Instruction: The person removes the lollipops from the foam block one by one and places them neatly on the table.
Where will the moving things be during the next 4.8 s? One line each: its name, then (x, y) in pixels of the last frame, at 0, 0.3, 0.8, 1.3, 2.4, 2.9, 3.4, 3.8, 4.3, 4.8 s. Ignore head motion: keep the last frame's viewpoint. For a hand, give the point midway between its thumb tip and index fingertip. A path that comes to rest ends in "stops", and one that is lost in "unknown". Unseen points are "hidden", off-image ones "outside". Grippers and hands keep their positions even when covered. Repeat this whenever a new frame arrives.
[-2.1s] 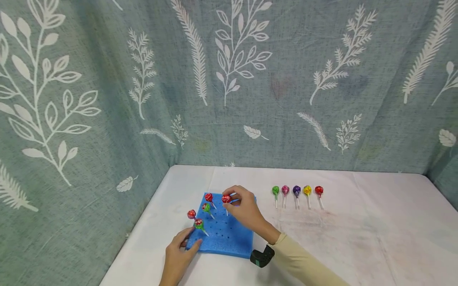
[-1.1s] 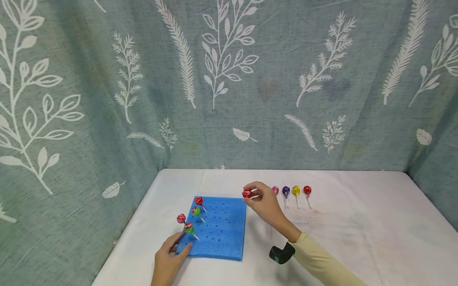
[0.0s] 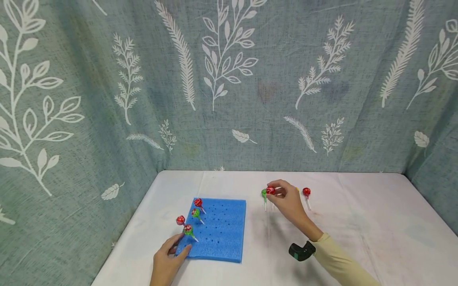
red lollipop: (270, 191) (275, 190) (284, 189) (294, 188) (310, 187) (316, 188) stops
right hand: (258, 190) (263, 189) (272, 189) (281, 187) (296, 185) (303, 185) (306, 187) (307, 188) stops

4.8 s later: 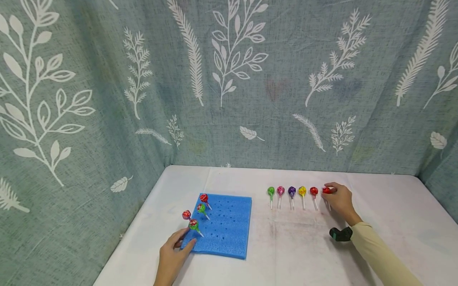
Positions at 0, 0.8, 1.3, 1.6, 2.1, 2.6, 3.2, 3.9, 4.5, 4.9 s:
right hand: (315, 190) (316, 186) (309, 183) (300, 182) (289, 183) (275, 184) (266, 186) (249, 189) (234, 189) (223, 191)

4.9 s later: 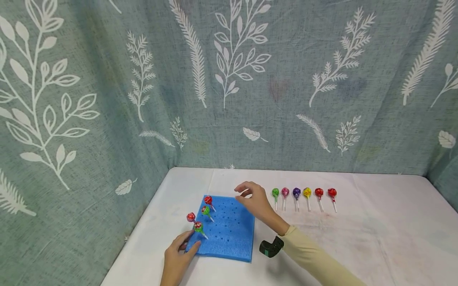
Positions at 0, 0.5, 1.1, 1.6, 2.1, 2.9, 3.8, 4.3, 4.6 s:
red lollipop: (208, 200) (208, 200) (208, 200) (212, 201) (214, 195) (226, 195) (256, 193) (275, 191) (281, 193)
right hand: (227, 193) (216, 197) (203, 199) (201, 202) (202, 195) (214, 195) (243, 192) (262, 189) (268, 191)

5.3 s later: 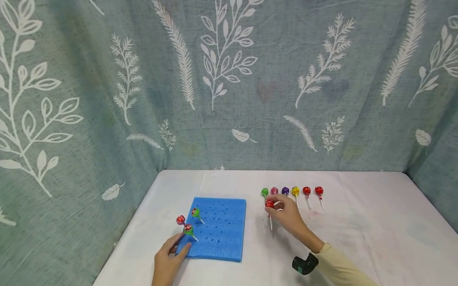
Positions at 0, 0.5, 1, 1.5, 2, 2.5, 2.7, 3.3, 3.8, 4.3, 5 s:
red lollipop: (270, 204) (266, 212) (265, 216) (265, 219) stops
right hand: (257, 202) (254, 211) (252, 215) (252, 217) (252, 216) (253, 216) (254, 214) (245, 207) (233, 205) (222, 205) (207, 206)

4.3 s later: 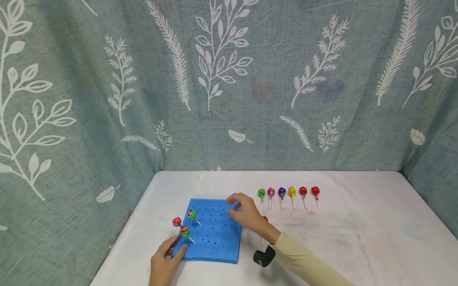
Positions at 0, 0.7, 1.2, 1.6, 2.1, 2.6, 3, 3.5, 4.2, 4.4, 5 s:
green and red lollipop: (192, 214) (192, 214) (192, 214) (192, 214) (193, 215) (196, 213) (201, 206) (216, 201) (230, 201) (234, 201) (245, 201)
right hand: (218, 206) (203, 207) (193, 206) (185, 212) (181, 216) (183, 215) (189, 206) (203, 202) (218, 201) (222, 201) (233, 201)

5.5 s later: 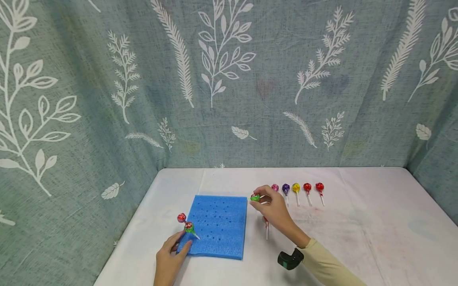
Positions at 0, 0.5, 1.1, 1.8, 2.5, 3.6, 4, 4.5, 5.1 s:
green and red lollipop: (255, 198) (263, 199) (273, 202) (280, 210) (284, 217) stops
right hand: (243, 197) (251, 198) (260, 200) (268, 209) (272, 215) (269, 207) (253, 205) (235, 210) (215, 216)

